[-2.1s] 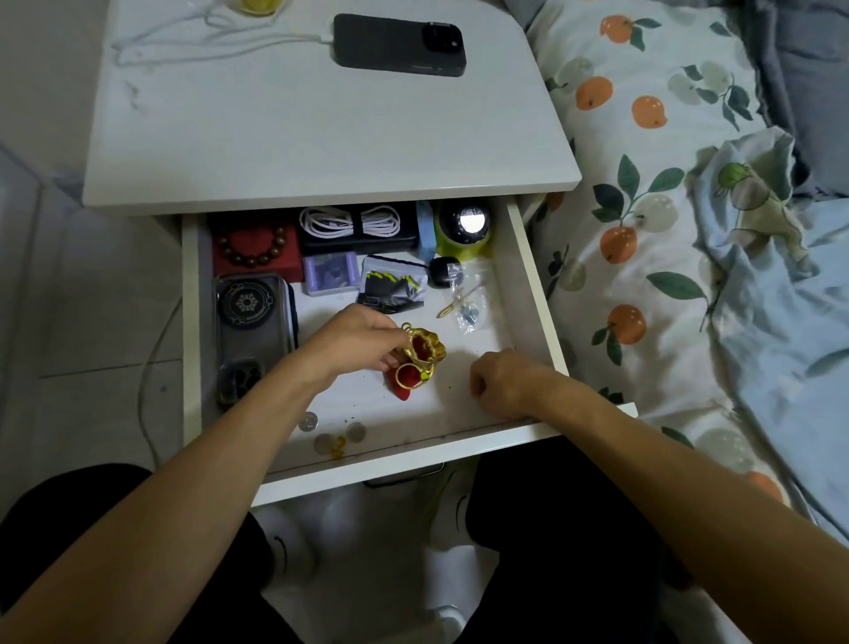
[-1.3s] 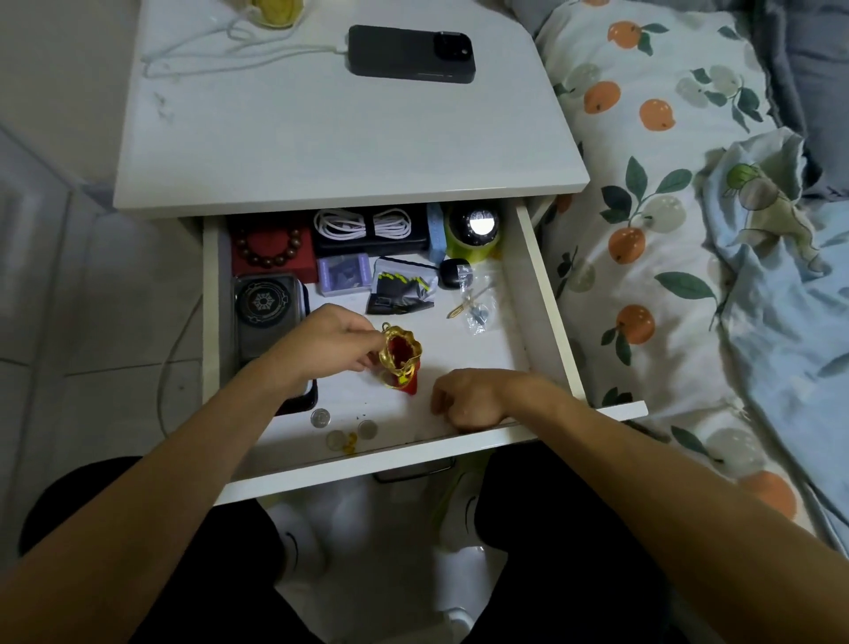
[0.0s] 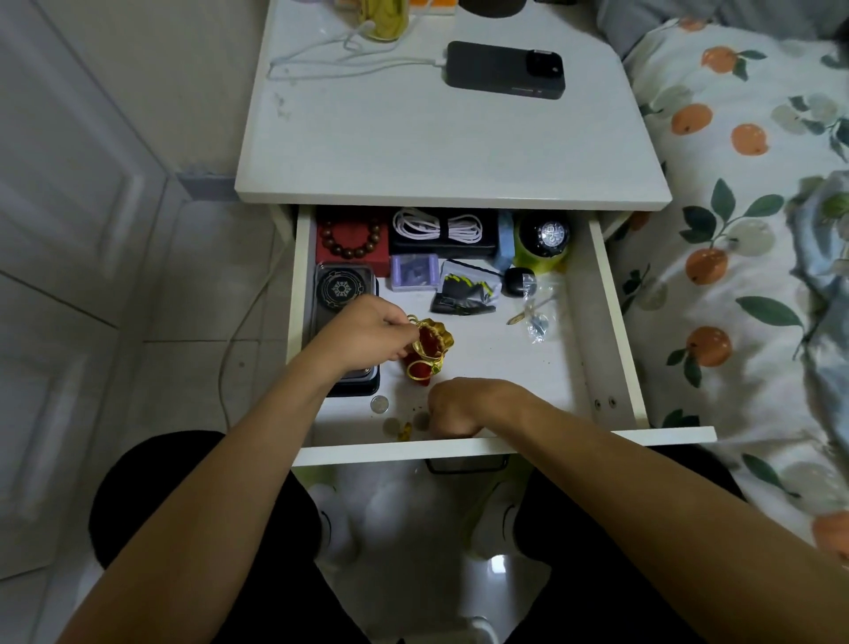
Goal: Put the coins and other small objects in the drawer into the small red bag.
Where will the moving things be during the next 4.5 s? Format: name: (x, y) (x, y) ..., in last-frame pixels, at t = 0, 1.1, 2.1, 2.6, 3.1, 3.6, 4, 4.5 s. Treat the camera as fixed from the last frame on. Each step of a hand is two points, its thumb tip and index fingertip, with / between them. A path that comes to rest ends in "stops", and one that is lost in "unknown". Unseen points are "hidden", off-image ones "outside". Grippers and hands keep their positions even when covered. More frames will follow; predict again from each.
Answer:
right hand: (423, 428)/(437, 432) (468, 426)/(453, 437) (456, 335)/(445, 331) (463, 334)/(449, 331) (475, 412)/(468, 418) (467, 420)/(471, 420) (479, 429)/(469, 432) (457, 331)/(451, 336)

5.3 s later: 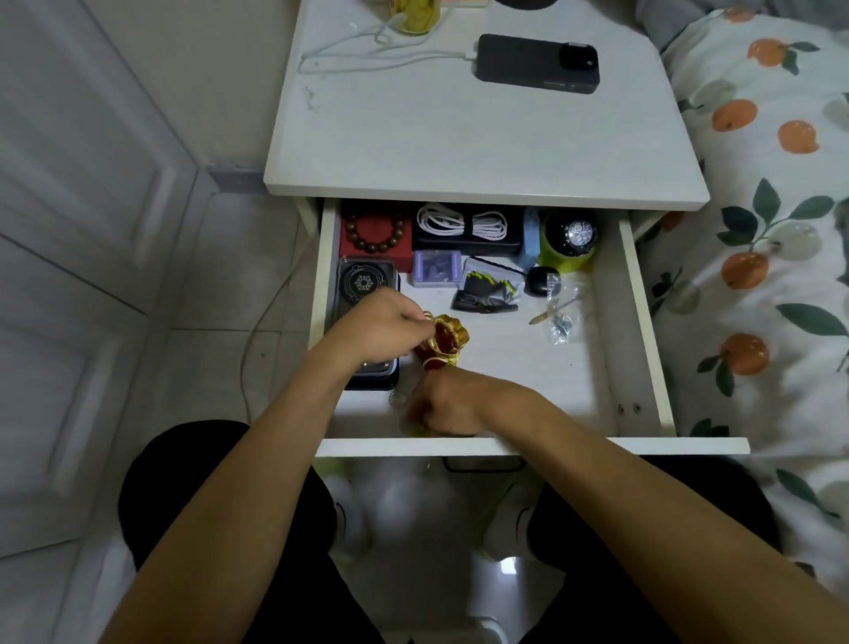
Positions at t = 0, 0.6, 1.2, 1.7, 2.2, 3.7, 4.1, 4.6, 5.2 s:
small red drawstring bag with gold trim: (443, 343) (448, 347) (446, 361) (459, 360) (486, 373) (487, 371) (486, 373) (485, 377) (491, 372)
dull silver coin: (411, 423) (411, 423) (411, 423) (411, 423) hidden hidden (426, 404) hidden hidden
left hand: (428, 327)/(418, 344) (433, 332)/(429, 349) (437, 334)/(438, 351) (447, 336)/(450, 352) (407, 392)/(421, 371) (424, 409)/(439, 408) (420, 397)/(428, 397) (479, 350)/(482, 343) (450, 419)/(461, 423)
right hand: (419, 415)/(411, 420) (421, 431)/(417, 428) (458, 348)/(452, 344) (479, 345)/(481, 353) (507, 362)/(502, 372) (516, 364)/(501, 373) (517, 365)/(503, 374) (512, 361)/(502, 373) (526, 370)/(513, 378)

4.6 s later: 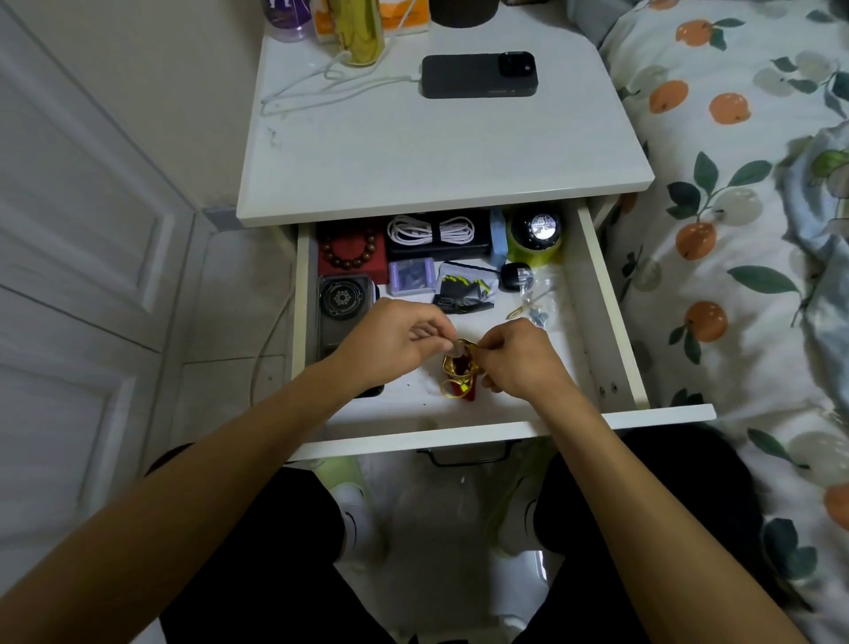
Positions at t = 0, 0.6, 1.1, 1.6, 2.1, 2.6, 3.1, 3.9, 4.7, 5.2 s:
small red drawstring bag with gold trim: (460, 372) (467, 366) (464, 368) (461, 374) (492, 362) (437, 324) (444, 347) (497, 345) (486, 364) (472, 396)
left hand: (449, 346)/(451, 340) (436, 416)/(448, 419) (420, 408)/(431, 407) (454, 353)/(456, 349) (484, 333)/(482, 342) (420, 308)/(418, 323) (434, 331)/(438, 342) (451, 335)/(460, 350) (405, 318)/(420, 342) (420, 348)/(416, 365)
right hand: (485, 354)/(476, 366) (499, 360)/(488, 370) (496, 363)/(484, 369) (485, 355)/(473, 366) (526, 331)/(514, 338) (541, 422)/(552, 422) (462, 380)/(457, 341) (532, 326)/(519, 336) (567, 314)/(572, 323) (490, 386)/(505, 382)

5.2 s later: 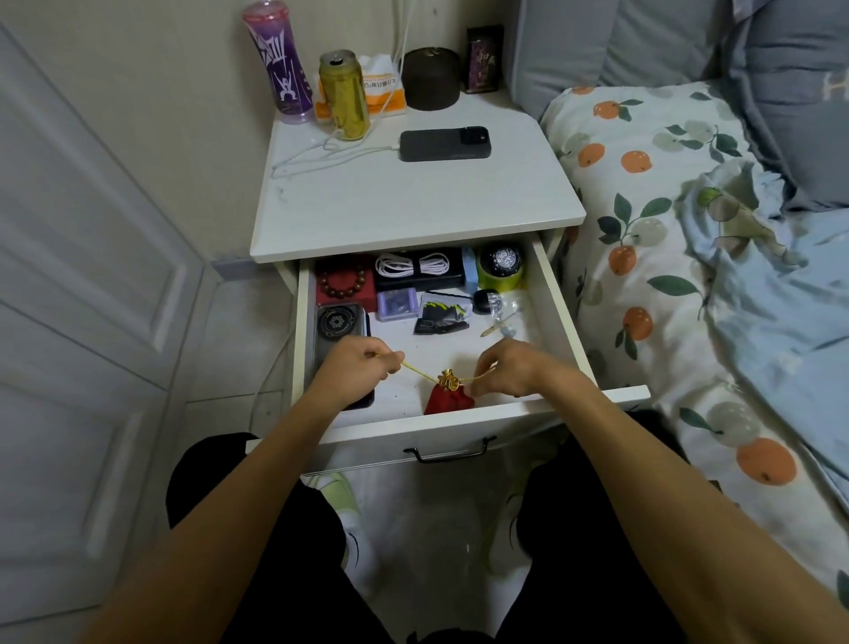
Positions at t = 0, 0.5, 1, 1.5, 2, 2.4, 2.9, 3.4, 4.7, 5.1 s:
small red drawstring bag with gold trim: (448, 396) (457, 392) (429, 383) (429, 383) (422, 395) (412, 374) (423, 362) (377, 401) (347, 413) (345, 412)
left hand: (402, 354)/(399, 370) (459, 393)/(454, 388) (421, 378)/(415, 383) (414, 379)/(427, 371) (403, 374)/(369, 392) (394, 344)/(391, 359) (415, 362)/(418, 361) (371, 395)/(378, 391) (304, 384)/(312, 381) (302, 390)/(311, 386)
right hand: (464, 386)/(477, 384) (477, 377)/(477, 377) (498, 352)/(503, 363) (446, 398)/(441, 353) (451, 347)/(459, 357) (446, 343)/(446, 343) (468, 352)/(456, 345) (446, 377)/(436, 369) (360, 398)/(350, 402) (358, 375)/(355, 378)

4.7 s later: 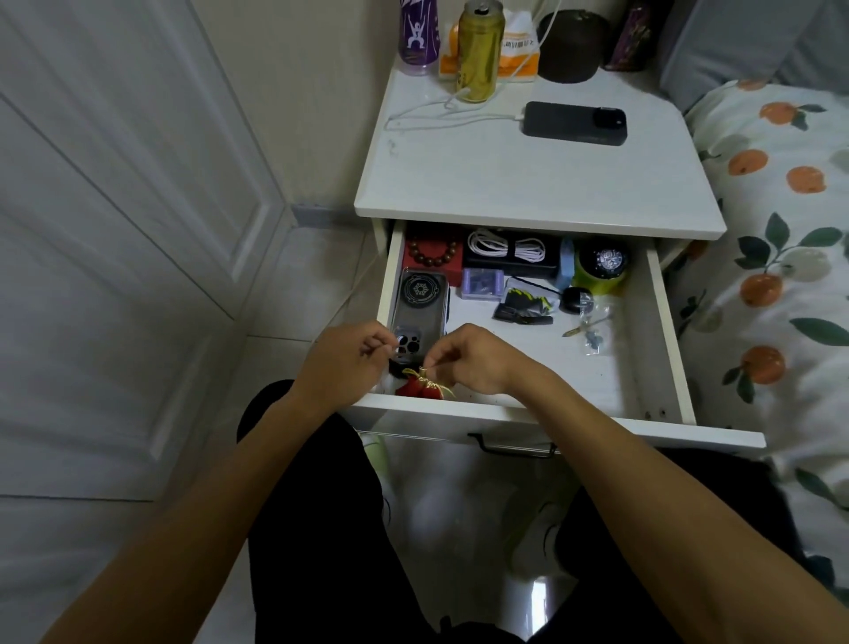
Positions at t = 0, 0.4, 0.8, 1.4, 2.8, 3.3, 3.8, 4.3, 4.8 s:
small clear plastic bag with bluish pieces: (593, 336) (593, 336) (593, 336) (593, 336) (593, 336) (593, 336) (593, 336) (586, 330) (579, 323)
left hand: (387, 348)/(394, 347) (383, 354)/(392, 352) (416, 372)/(423, 359) (483, 345)/(486, 335) (553, 317)/(540, 306) (527, 312)/(521, 318) (483, 301)/(497, 280) (533, 324)/(546, 300) (558, 309)/(556, 303)
right hand: (437, 375)/(428, 376) (438, 351)/(435, 353) (463, 378)/(448, 375) (548, 358)/(540, 353) (571, 299)/(577, 301) (568, 317)/(582, 317) (553, 305)/(566, 286) (595, 312)/(585, 303) (605, 321)/(610, 300)

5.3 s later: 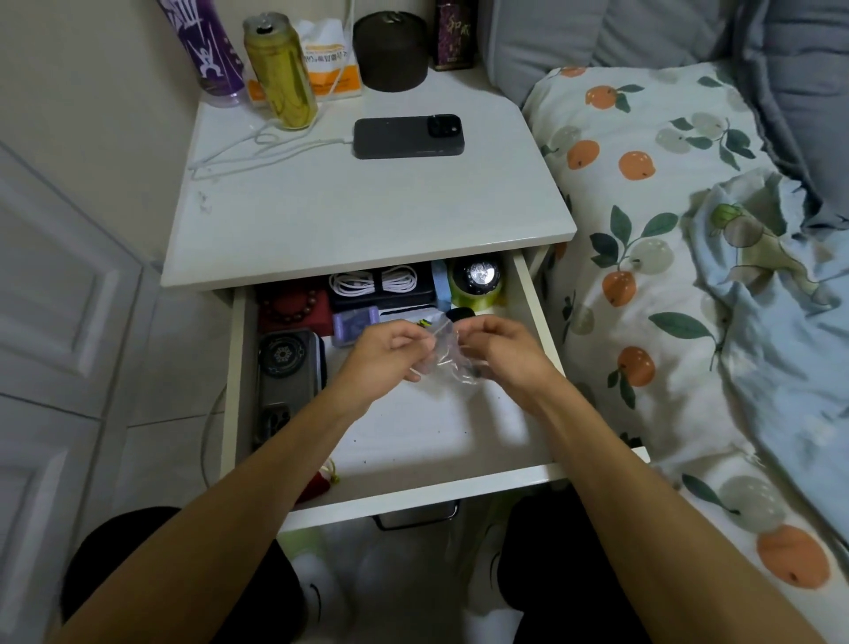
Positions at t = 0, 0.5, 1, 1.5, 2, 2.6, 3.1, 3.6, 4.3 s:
black and yellow packet: (414, 319) (414, 319) (414, 319) (414, 319) (414, 319) (410, 323) (320, 352) (297, 360) (316, 361)
small clear plastic bag with bluish pieces: (447, 352) (409, 385) (402, 393) (391, 390) (411, 375) (457, 357) (384, 378) (355, 399) (362, 385)
left hand: (430, 342)/(434, 340) (400, 386)/(393, 385) (373, 381)/(382, 393) (364, 370)/(366, 376) (352, 373)/(360, 370) (407, 343)/(411, 338) (305, 356)/(300, 367) (285, 370)/(283, 378) (309, 381)/(302, 393)
right hand: (458, 342)/(451, 336) (435, 358)/(426, 368) (421, 364)/(422, 374) (409, 377)/(416, 378) (454, 367)/(450, 369) (488, 358)/(481, 361) (413, 380)/(412, 386) (371, 405)/(372, 404) (378, 378)/(384, 378)

